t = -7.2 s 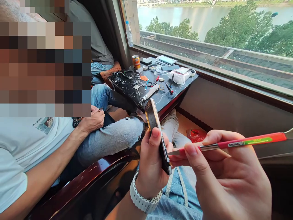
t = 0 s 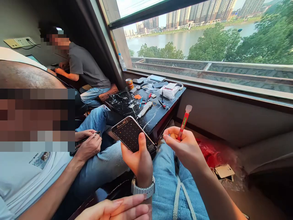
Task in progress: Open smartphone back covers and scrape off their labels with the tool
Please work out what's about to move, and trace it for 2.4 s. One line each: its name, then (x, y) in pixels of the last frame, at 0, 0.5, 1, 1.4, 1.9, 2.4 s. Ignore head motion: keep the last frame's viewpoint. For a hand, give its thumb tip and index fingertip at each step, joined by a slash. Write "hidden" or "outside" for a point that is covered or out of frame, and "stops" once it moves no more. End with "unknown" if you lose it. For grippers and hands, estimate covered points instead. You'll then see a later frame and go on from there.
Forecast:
black smartphone with gold edges: hidden (133, 135) (146, 139) (162, 146) (168, 145) (187, 161)
red-handled metal pry tool: (183, 126) (166, 160) (193, 136) (197, 150) (193, 152) (204, 166)
right hand: (161, 137)/(163, 140) (148, 188)/(146, 190) (178, 139)/(171, 150) (173, 158)/(172, 164) (177, 154)/(177, 160) (195, 169)/(195, 175)

